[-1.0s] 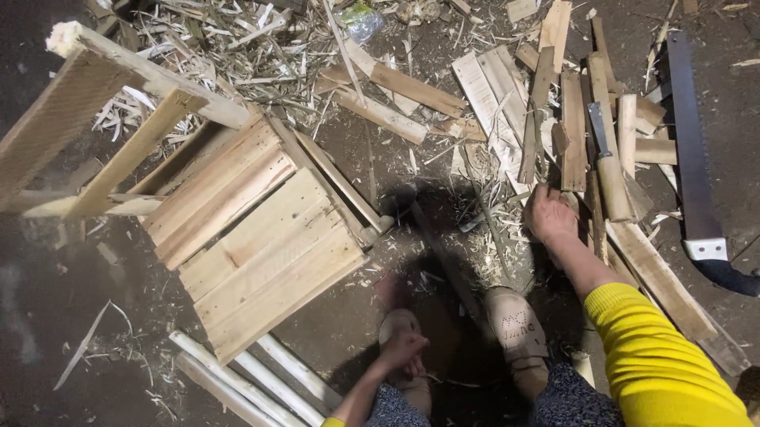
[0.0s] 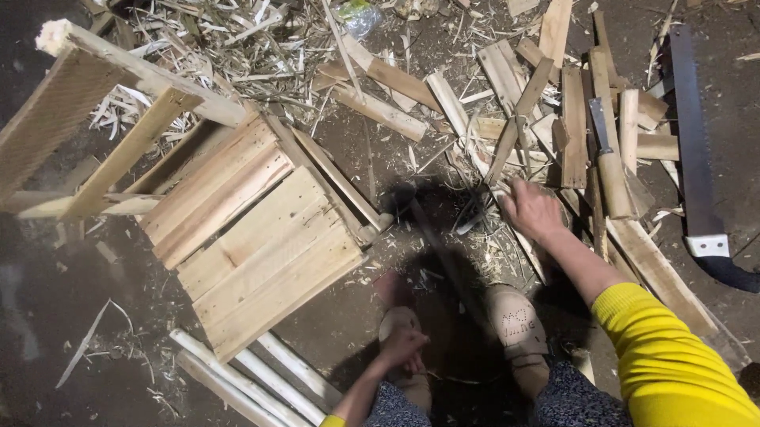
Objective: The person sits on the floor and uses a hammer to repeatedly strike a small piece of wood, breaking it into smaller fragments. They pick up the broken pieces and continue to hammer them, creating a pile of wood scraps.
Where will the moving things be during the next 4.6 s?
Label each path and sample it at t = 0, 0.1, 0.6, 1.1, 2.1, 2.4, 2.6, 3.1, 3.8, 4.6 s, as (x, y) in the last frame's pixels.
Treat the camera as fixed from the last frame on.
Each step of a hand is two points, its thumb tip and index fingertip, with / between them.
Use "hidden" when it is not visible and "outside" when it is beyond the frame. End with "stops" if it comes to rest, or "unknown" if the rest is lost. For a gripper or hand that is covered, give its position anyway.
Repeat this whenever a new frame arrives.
long pale wooden plank: (484, 174) (488, 178) (488, 178) (488, 178) (507, 171) (511, 170) (513, 153) (661, 115) (647, 111) (598, 103)
narrow dark wooden slat: (520, 119) (523, 117) (526, 123) (573, 121) (566, 130) stops
right hand: (499, 194)/(513, 185) (493, 187)/(497, 170) (514, 188)/(514, 180) (564, 168)/(568, 170) (507, 221)/(529, 205) (513, 231)/(525, 197) (523, 228)/(529, 188) (622, 189)/(645, 172) (628, 187)/(636, 175) (529, 139)/(524, 132)

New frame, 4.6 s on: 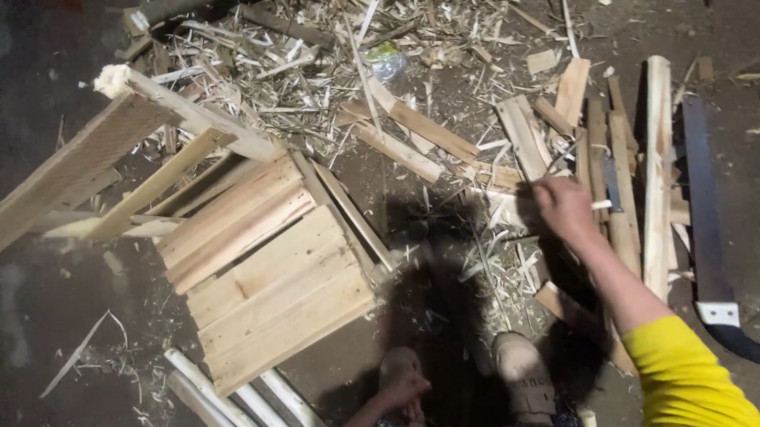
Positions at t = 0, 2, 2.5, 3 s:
pair of short brown wooden slats: (431, 132) (391, 162) (392, 164) (392, 173)
right hand: (544, 191)/(539, 183) (431, 194)/(438, 186) (423, 203)/(433, 194) (425, 205)/(432, 199)

